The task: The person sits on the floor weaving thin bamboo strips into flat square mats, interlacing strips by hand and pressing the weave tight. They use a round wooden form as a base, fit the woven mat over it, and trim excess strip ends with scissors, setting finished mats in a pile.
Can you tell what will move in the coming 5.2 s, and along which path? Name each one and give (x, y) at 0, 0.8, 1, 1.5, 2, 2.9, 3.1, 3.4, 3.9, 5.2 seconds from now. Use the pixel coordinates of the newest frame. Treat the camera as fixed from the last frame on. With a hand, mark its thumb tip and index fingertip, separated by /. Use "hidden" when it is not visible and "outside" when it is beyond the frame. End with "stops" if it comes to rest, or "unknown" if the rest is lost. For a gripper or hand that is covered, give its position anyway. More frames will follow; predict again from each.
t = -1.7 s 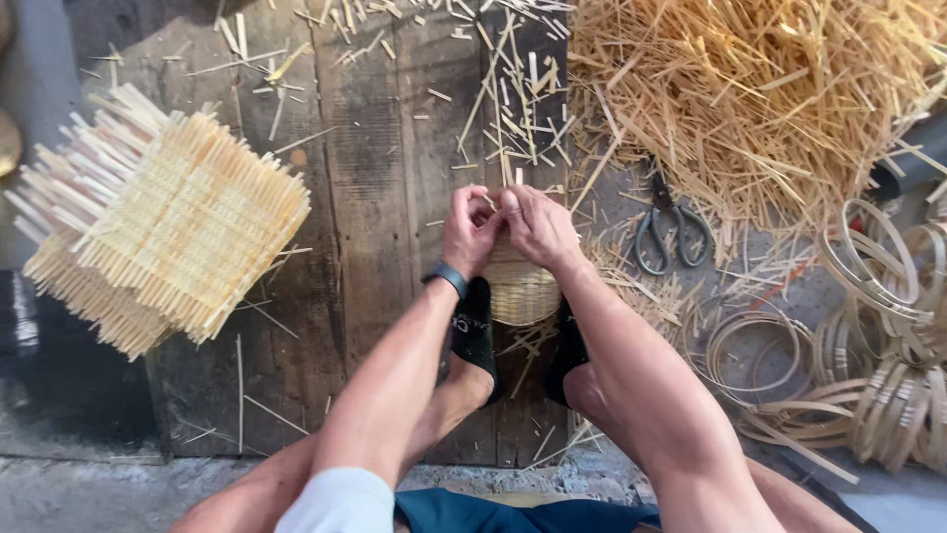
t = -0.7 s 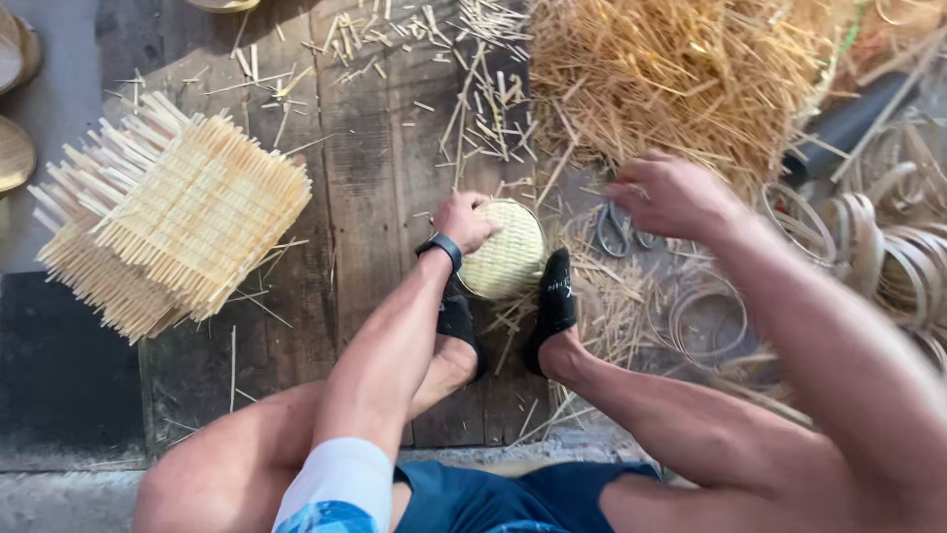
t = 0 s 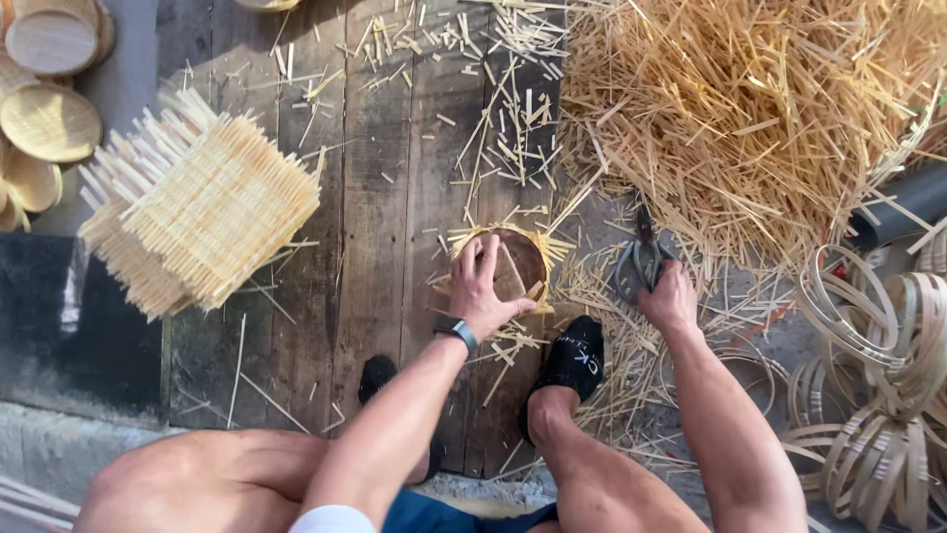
metal scissors: (645, 249) (570, 304) (592, 301) (602, 283) (584, 265) (585, 261) (603, 280) (578, 259) (589, 268) (578, 268)
left hand: (524, 300)/(489, 237) (529, 293)/(512, 234) (519, 289)/(510, 232) (513, 296)/(513, 234) (478, 285)/(523, 243) (516, 306)/(503, 222) (522, 302)/(485, 224) (529, 295)/(497, 239) (508, 302)/(512, 238) (516, 301)/(506, 232)
right hand: (635, 287)/(664, 262) (555, 308)/(562, 334) (573, 313)/(597, 334) (616, 293)/(639, 288) (599, 284)/(628, 268) (598, 284)/(626, 266) (614, 283)/(637, 273) (593, 279)/(623, 262) (605, 283)/(629, 265) (598, 277)/(627, 267)

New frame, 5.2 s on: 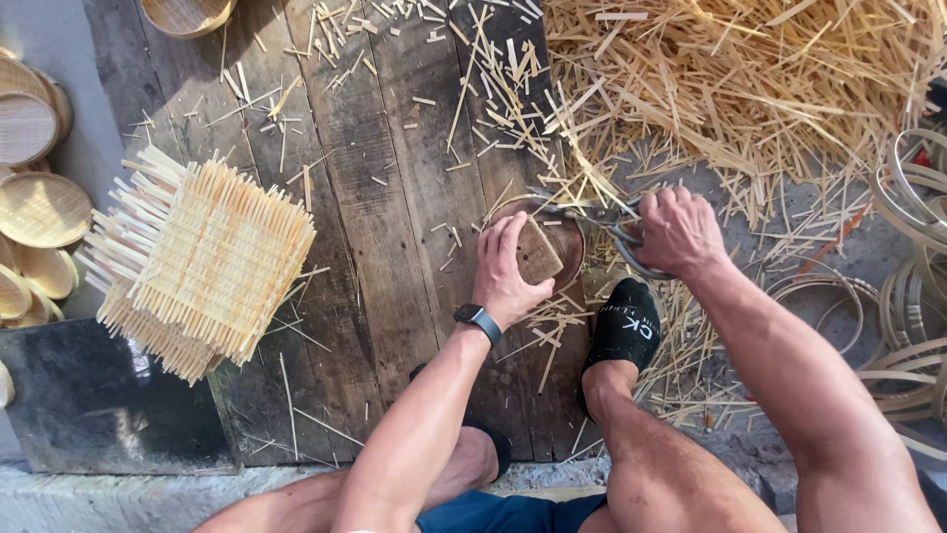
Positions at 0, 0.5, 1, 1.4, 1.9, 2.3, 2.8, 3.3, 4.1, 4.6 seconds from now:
metal scissors: (607, 225) (610, 224) (674, 200) stops
round wooden form: (536, 249) (537, 254) (536, 262) (550, 277) hidden hidden hidden hidden hidden (529, 255)
round woven bamboo tray: (534, 247) (537, 254) (537, 259) (553, 247) (535, 244) (550, 291) (553, 289) (554, 281) (551, 280) (512, 267)
left hand: (548, 280)/(520, 211) (527, 296)/(554, 227) (519, 223)/(511, 215) (534, 253)/(542, 227) (534, 292)/(546, 271) (513, 256)/(507, 242) (510, 227)/(518, 257) (517, 217)/(520, 246) (545, 261)/(529, 230) (478, 231)/(484, 216)
right hand: (632, 230)/(661, 211) (641, 237)/(665, 217) (629, 245)/(653, 210) (567, 262)/(565, 226) (580, 288)/(578, 229) (564, 234)/(571, 245) (550, 217)/(561, 240) (559, 204)/(565, 223) (545, 282)/(567, 230) (533, 311)/(541, 285)

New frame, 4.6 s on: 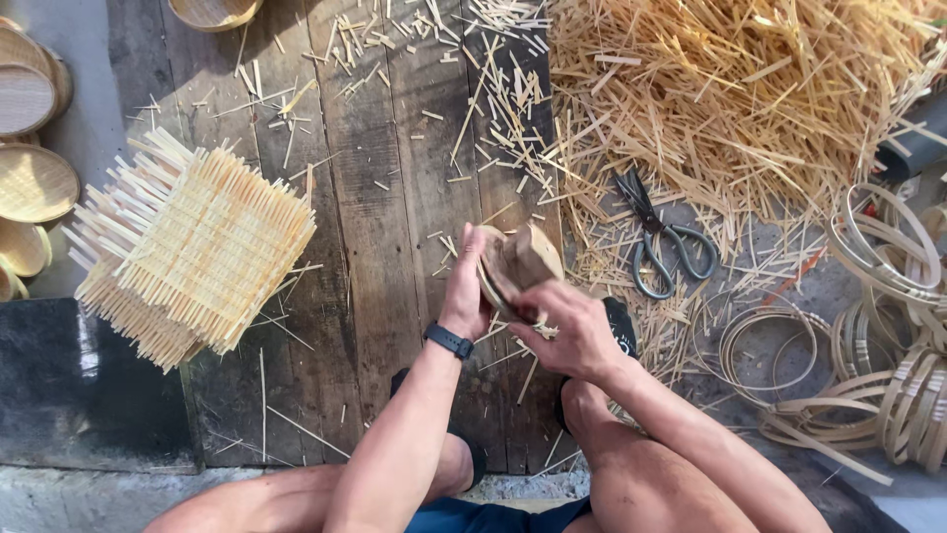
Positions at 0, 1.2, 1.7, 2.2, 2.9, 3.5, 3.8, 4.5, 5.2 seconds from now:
round wooden form: (519, 268) (611, 273) (528, 255) (528, 247) (528, 247) hidden hidden hidden hidden
woven bamboo mat: (219, 247) (219, 247) (219, 247) (221, 235) (219, 241) (509, 261) stops
left hand: (473, 240)/(479, 228) (463, 79)/(484, 115) (484, 248)/(470, 233) (284, 278)/(237, 239) (253, 269)/(239, 255) (490, 314)/(496, 292) (469, 269)/(440, 247) (480, 264)/(483, 242) (629, 423)/(662, 411)
right hand: (520, 319)/(530, 294) (619, 290)/(633, 250) (559, 267)/(555, 273) (581, 276)/(571, 282) (584, 283)/(577, 286) (595, 247)/(578, 249) (561, 263)/(567, 244) (745, 299)/(769, 296) (772, 314)/(777, 297)

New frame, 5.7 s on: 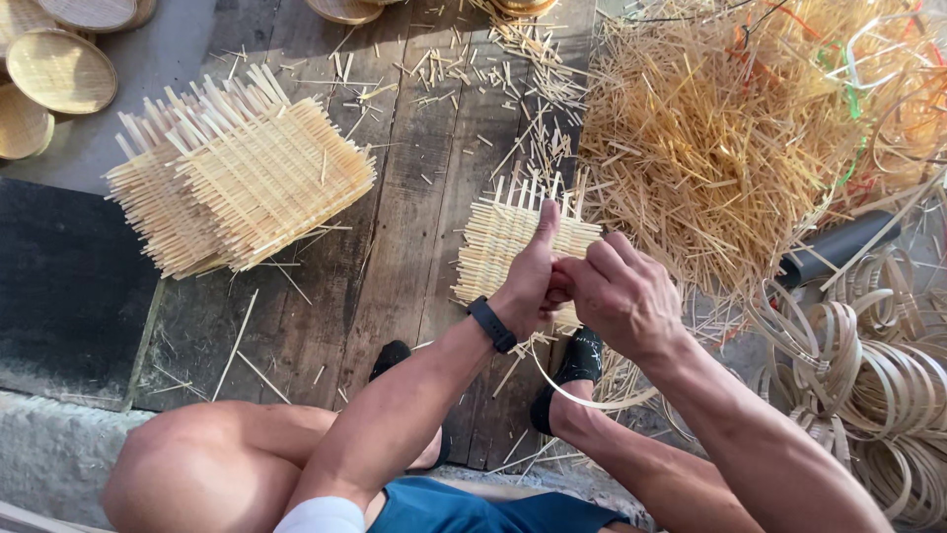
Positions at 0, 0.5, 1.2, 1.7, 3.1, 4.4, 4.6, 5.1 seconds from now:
metal scissors: (629, 277) (629, 277) (629, 277) (629, 277) (629, 277) (629, 277) (629, 279) (624, 298)
woven bamboo mat: (518, 255) (518, 255) (518, 255) (518, 255) (540, 251) (538, 258) (533, 272) (543, 260)
bamboo strip ring: (592, 348) (546, 271) (524, 262) (520, 265) (534, 262) hidden hidden hidden
left hand: (544, 207)/(547, 275) (500, 196)/(505, 218) (487, 239)/(484, 234) (480, 250)/(476, 242) (530, 227)/(529, 226) (524, 293)/(538, 282) (511, 327)/(527, 304) (548, 308)/(540, 243)
right hand: (571, 271)/(565, 267) (618, 216)/(587, 237) (571, 261)/(577, 256) (565, 266)/(571, 259) (492, 308)/(502, 257) (662, 324)/(665, 323) (623, 316)/(642, 300) (618, 333)/(632, 318)

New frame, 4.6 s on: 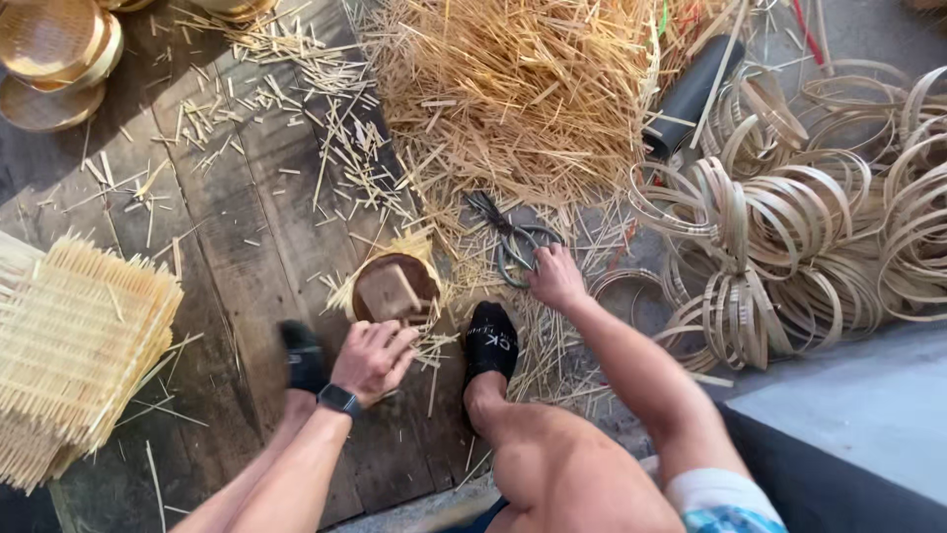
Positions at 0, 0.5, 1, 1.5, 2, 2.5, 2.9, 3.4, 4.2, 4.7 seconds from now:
metal scissors: (507, 234) (518, 250) (469, 274) (469, 268) (471, 256) (479, 254) (470, 253) (474, 254) (465, 265) (467, 257)
left hand: (407, 347)/(409, 320) (435, 309)/(388, 256) (418, 310)/(374, 258) (412, 313)/(404, 259) (395, 315)/(417, 265) (404, 320)/(409, 269) (424, 297)/(377, 256) (416, 313)/(404, 258) (429, 301)/(407, 260) (419, 309)/(398, 265)
right hand: (522, 270)/(534, 244) (530, 284)/(539, 261) (457, 308)/(469, 308) (481, 291)/(511, 265) (493, 265)/(508, 247) (506, 259)/(514, 248) (495, 256)/(504, 241) (492, 262)/(506, 239) (483, 275)/(502, 248) (496, 260)/(504, 246)

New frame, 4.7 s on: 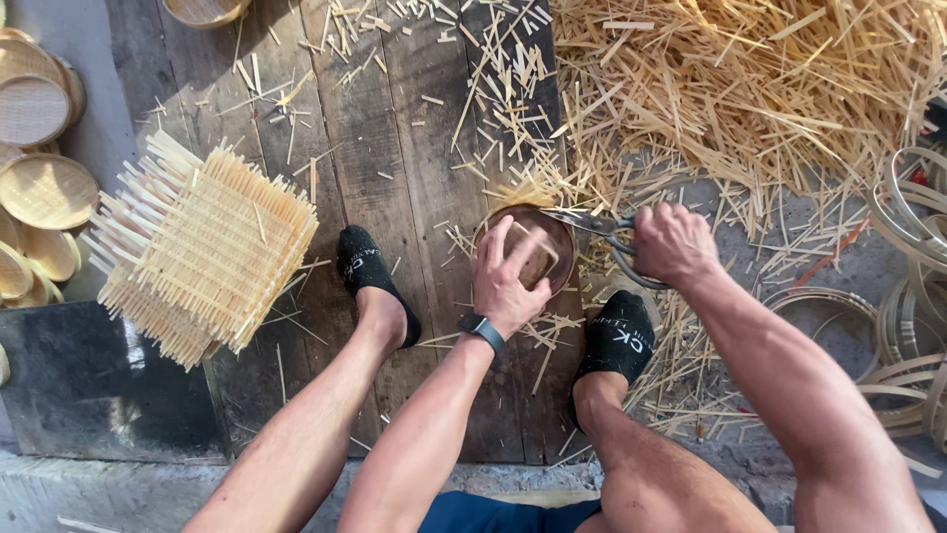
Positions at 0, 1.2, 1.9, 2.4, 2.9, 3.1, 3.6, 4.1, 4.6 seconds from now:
metal scissors: (610, 228) (607, 221) (676, 201) stops
round wooden form: (527, 253) (535, 253) (543, 269) (542, 265) (545, 257) (545, 260) (567, 269) (629, 253) (575, 266)
woven bamboo mat: (525, 249) (535, 253) (546, 263) (543, 263) (545, 260) (545, 262) (547, 235) (491, 217) hidden
bamboo strip ring: hidden hidden (546, 261) (543, 263) (545, 260) (545, 262) (545, 237) (491, 217) hidden
left hand: (546, 282)/(535, 230) (541, 293)/(561, 236) (541, 215)/(533, 210) (503, 233)/(496, 231) (503, 258)/(500, 248) (521, 292)/(524, 280) (536, 256)/(526, 227) (456, 152)/(466, 171) (544, 209)/(551, 241)
right hand: (643, 238)/(656, 221) (632, 243)/(655, 211) (581, 245)/(586, 233) (583, 270)/(583, 273) (585, 269)/(578, 271) (577, 284)/(571, 287) (564, 266)/(569, 257) (654, 260)/(628, 256) (611, 270)/(582, 261)

